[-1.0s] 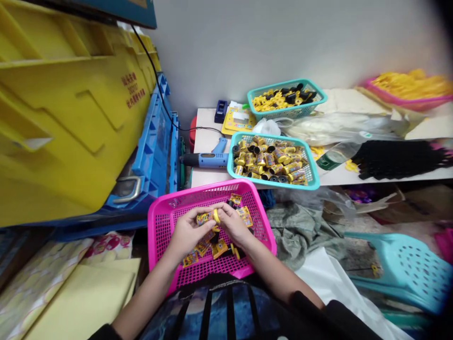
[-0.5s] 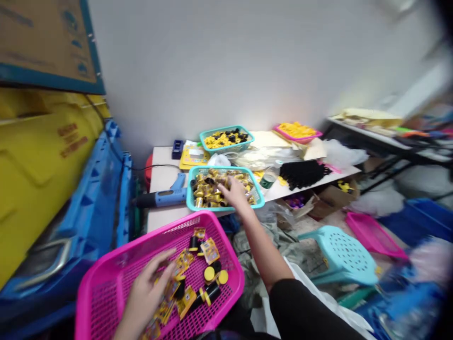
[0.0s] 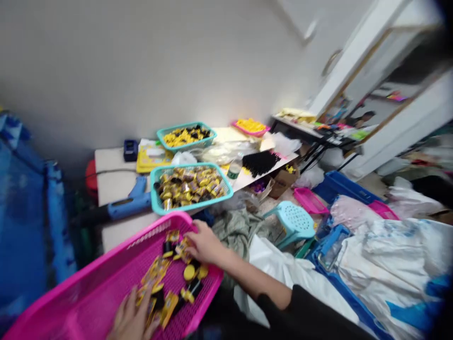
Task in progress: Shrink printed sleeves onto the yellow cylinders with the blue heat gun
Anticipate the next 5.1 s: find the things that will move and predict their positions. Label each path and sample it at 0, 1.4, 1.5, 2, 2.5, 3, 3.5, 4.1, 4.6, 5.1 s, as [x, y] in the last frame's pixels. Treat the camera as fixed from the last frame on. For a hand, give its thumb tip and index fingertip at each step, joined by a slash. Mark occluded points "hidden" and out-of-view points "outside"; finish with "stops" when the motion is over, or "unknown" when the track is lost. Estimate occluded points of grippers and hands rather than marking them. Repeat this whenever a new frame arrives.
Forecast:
black cylinder with yellow cap: hidden [172, 256] [175, 263] [173, 270] [169, 264] [165, 263] [160, 276] [160, 272] [156, 263] [150, 281]
yellow printed sleeve: hidden [135, 318] [134, 311] [126, 308] [143, 279] [142, 281] [138, 306] [137, 291] [135, 293] [134, 296]
left hand: [153, 314]/[152, 287] [127, 322]/[128, 316] [124, 317]/[126, 304] [122, 313]/[118, 317] [141, 277]/[135, 264] [139, 280]/[134, 268] [144, 306]/[139, 267] [148, 294]/[133, 272] [131, 297]/[130, 292] [132, 293]/[137, 285]
right hand: [187, 253]/[186, 240] [170, 262]/[169, 254] [172, 271]/[168, 258] [176, 279]/[171, 267] [176, 261]/[161, 262] [164, 273]/[165, 254] [146, 308]/[148, 298] [139, 295]/[151, 290] [161, 269]/[158, 255] [154, 284]/[152, 271]

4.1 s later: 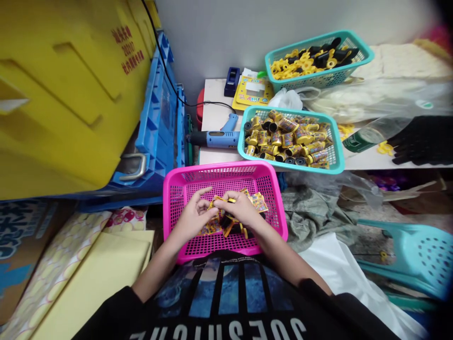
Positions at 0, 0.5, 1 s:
left hand: [219, 210]/[212, 189] [209, 204]/[209, 200] [211, 203]/[213, 199]
right hand: [214, 207]/[221, 208] [233, 201]/[231, 188] [224, 207]/[224, 196]

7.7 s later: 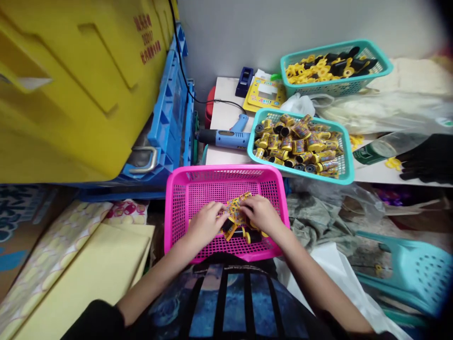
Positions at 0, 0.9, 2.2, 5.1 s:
yellow printed sleeve: [232, 208] [223, 197] [218, 205] hidden
left hand: [228, 218]/[226, 209] [229, 207]/[222, 193] [215, 205]/[218, 200] [218, 218]/[221, 209]
right hand: [242, 206]/[243, 204] [228, 201]/[232, 200] [229, 208]/[231, 200] [261, 201]/[260, 195]

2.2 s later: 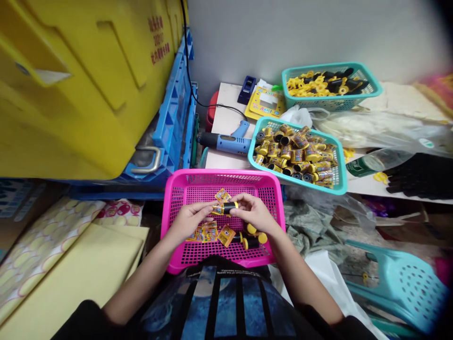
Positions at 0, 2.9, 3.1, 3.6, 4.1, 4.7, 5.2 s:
black cylinder with yellow cap: hidden [251, 243] [251, 243] [251, 243] [243, 235] [231, 222] [234, 213]
yellow printed sleeve: hidden [212, 234] [214, 235] [228, 197] [206, 200] [216, 204] [219, 206]
left hand: [216, 208]/[218, 203] [217, 222]/[220, 212] [218, 237]/[223, 233] [232, 208]/[231, 189] [211, 206]/[206, 183] [222, 212]/[209, 184] [218, 206]/[218, 196]
right hand: [229, 212]/[230, 204] [259, 206]/[258, 200] [257, 204]/[257, 206] [230, 199]/[227, 191] [237, 246]/[236, 239] [221, 207]/[222, 206] [233, 196]/[230, 204]

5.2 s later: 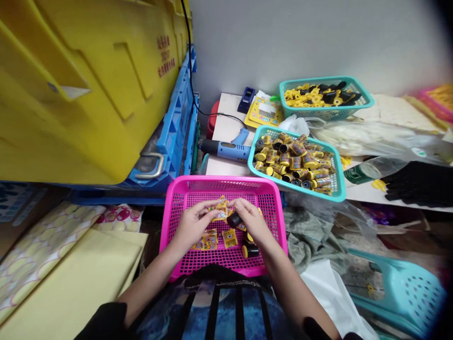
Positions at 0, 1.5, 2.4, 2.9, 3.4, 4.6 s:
black cylinder with yellow cap: [235, 219] [231, 215] [235, 220] [236, 213] [235, 216] [226, 213]
left hand: [219, 212]/[220, 202] [215, 210]/[219, 204] [211, 204]/[213, 203] [212, 205]/[214, 203] [217, 214]/[220, 206] [227, 219]/[229, 206]
right hand: [234, 202]/[230, 210] [235, 208]/[231, 212] [237, 211]/[233, 209] [242, 214]/[236, 204] [236, 217]/[231, 207] [237, 212]/[228, 205]

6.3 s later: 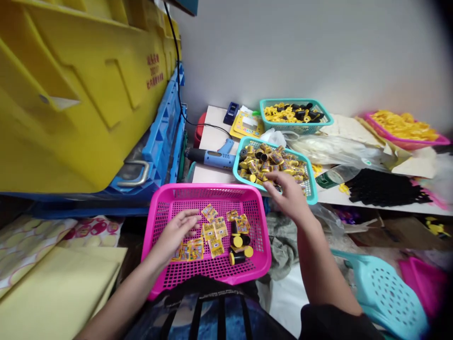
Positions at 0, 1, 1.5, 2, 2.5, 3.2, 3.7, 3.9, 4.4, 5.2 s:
black cylinder with yellow cap: [240, 241] [236, 253] [230, 226] [224, 210] [213, 216] [209, 228] [209, 233] [202, 233] [261, 162] hidden
yellow printed sleeve: hidden [240, 228] [209, 219] [204, 217] [204, 218] [205, 229] [207, 233] [200, 233] [261, 162] hidden
left hand: [199, 218]/[199, 213] [240, 226]/[240, 227] [217, 232]/[213, 213] [202, 218]/[205, 216] [208, 223]/[211, 210] [215, 236]/[217, 223] [214, 243]/[216, 225] [208, 240]/[209, 227] [208, 226]/[215, 211] [216, 240]/[222, 236]
right hand: [262, 185]/[260, 178] [239, 259]/[234, 250] [216, 223]/[218, 228] [229, 213]/[228, 203] [215, 223]/[216, 212] [218, 226]/[209, 218] [217, 236]/[210, 217] [219, 244]/[213, 215] [252, 166]/[259, 159] [239, 222]/[237, 224]

